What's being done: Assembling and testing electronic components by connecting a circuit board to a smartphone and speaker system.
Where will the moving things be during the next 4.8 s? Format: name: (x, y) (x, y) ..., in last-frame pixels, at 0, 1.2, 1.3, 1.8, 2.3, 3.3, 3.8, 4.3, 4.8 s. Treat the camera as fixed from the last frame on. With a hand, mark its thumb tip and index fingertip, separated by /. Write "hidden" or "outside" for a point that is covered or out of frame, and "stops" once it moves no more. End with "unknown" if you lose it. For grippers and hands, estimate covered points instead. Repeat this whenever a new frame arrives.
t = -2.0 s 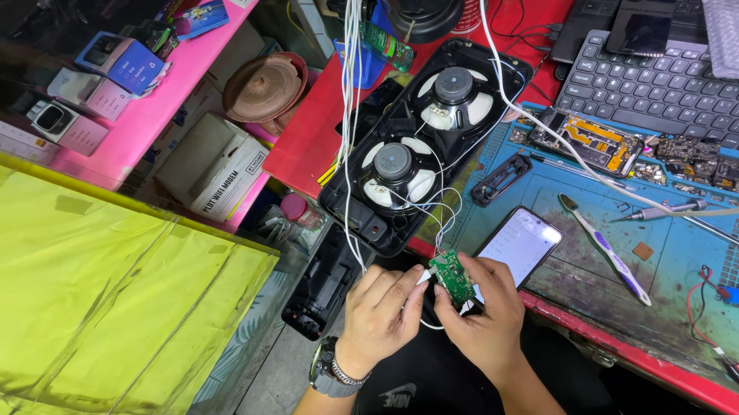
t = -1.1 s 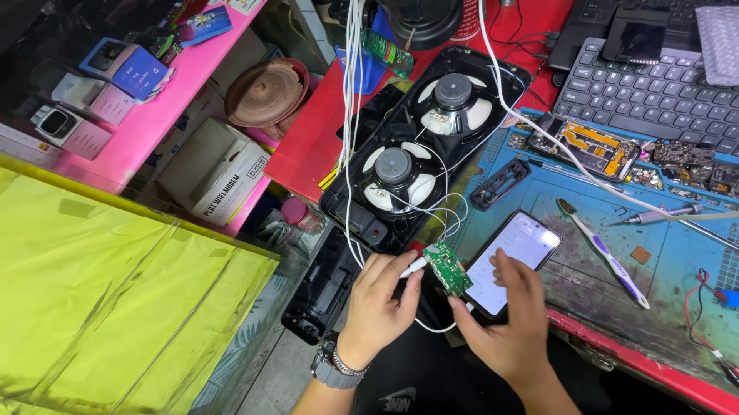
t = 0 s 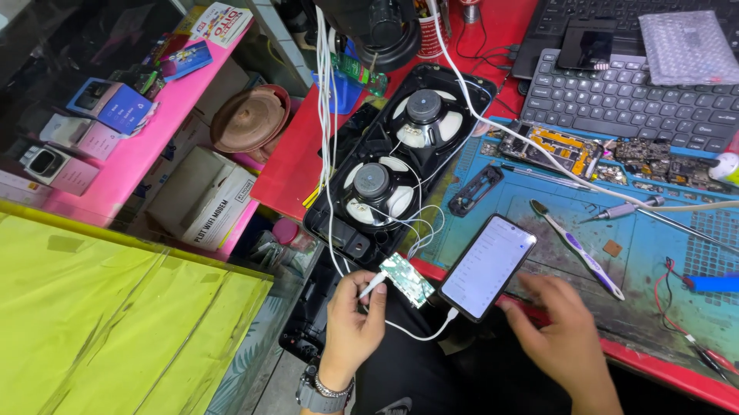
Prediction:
small green circuit board: (406, 280) (423, 278) stops
white USB power cable: (373, 285) (388, 287) (388, 288) (385, 289) (385, 286) (387, 291) stops
left hand: (381, 288)/(376, 280) (396, 290)/(392, 281) (395, 290)/(393, 282) (393, 292)/(390, 287) (393, 288)/(390, 282) (396, 290)/(388, 293) stops
right hand: (505, 308)/(516, 277) (429, 308)/(443, 270) (430, 306)/(443, 271) (423, 310)/(440, 275) (439, 323)/(460, 271) (500, 295)/(518, 257) (500, 296)/(517, 258) (499, 295)/(516, 258) (508, 293)/(521, 261)

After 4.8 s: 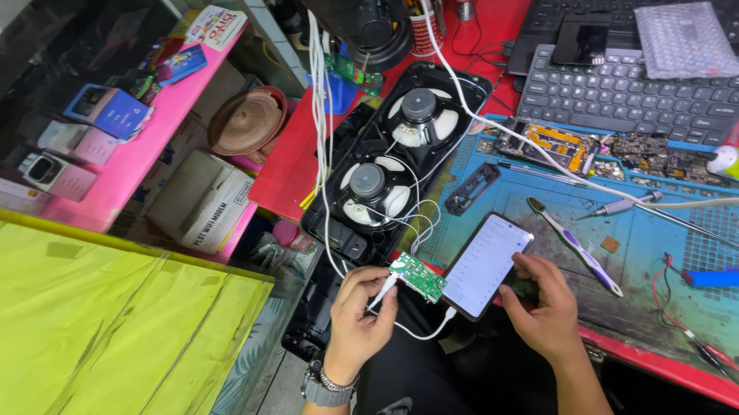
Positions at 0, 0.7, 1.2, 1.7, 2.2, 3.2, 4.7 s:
small green circuit board: (418, 278) (408, 268) (405, 268) stops
white USB power cable: (385, 288) (376, 279) stops
left hand: (392, 288)/(385, 289) (383, 279)/(378, 271) (380, 280)/(377, 271) stops
right hand: (505, 289)/(517, 257) (514, 293)/(511, 249) (487, 289)/(499, 247) (493, 292)/(513, 246) (493, 291)/(511, 247) (543, 282)/(533, 246) (542, 281)/(530, 249)

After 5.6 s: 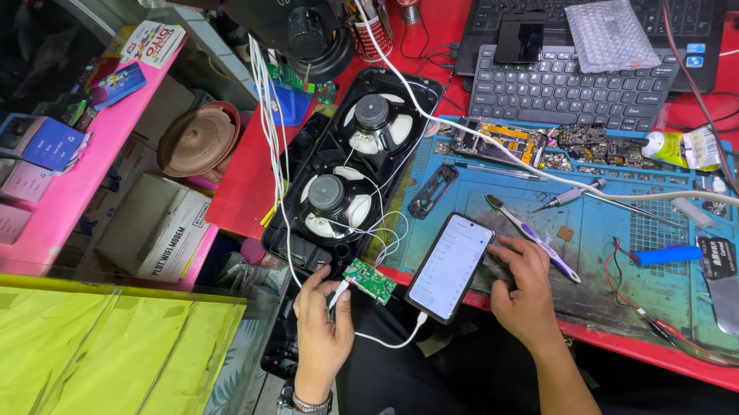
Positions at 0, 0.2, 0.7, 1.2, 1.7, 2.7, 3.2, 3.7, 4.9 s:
right hand: (506, 279)/(491, 248) (505, 278)/(492, 248) (507, 279)/(492, 249) (506, 278)/(492, 248) (489, 290)/(466, 254) (485, 291)/(471, 248) (485, 290)/(472, 249) (484, 291)/(473, 249) (435, 339)/(430, 292)

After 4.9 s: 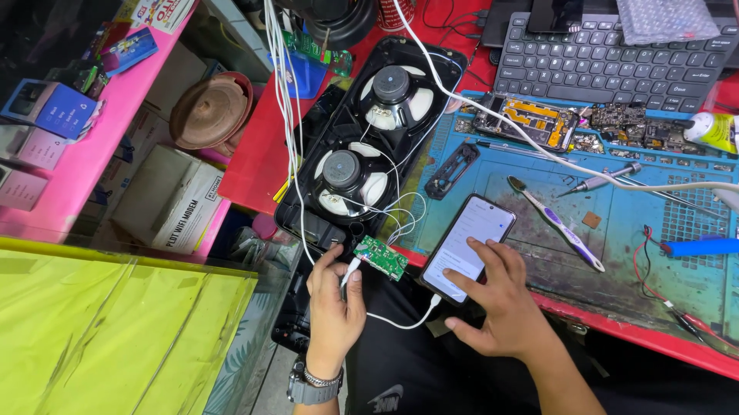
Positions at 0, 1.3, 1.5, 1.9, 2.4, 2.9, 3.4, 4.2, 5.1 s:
right hand: (448, 321)/(445, 274) (465, 280)/(482, 232) (472, 280)/(492, 227) (471, 282)/(493, 231) (467, 291)/(485, 239) (469, 291)/(486, 241) (464, 290)/(481, 247) (462, 306)/(462, 272) (470, 289)/(486, 240)

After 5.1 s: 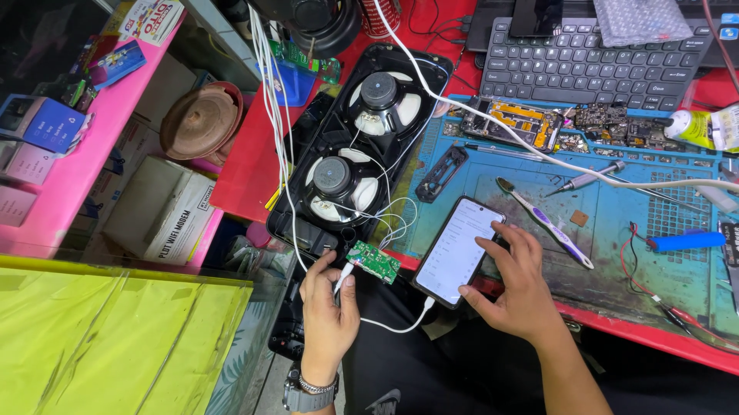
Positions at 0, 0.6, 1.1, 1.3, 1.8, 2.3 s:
right hand: (462, 290)/(477, 241) (514, 272)/(528, 223) (523, 266)/(523, 226) stops

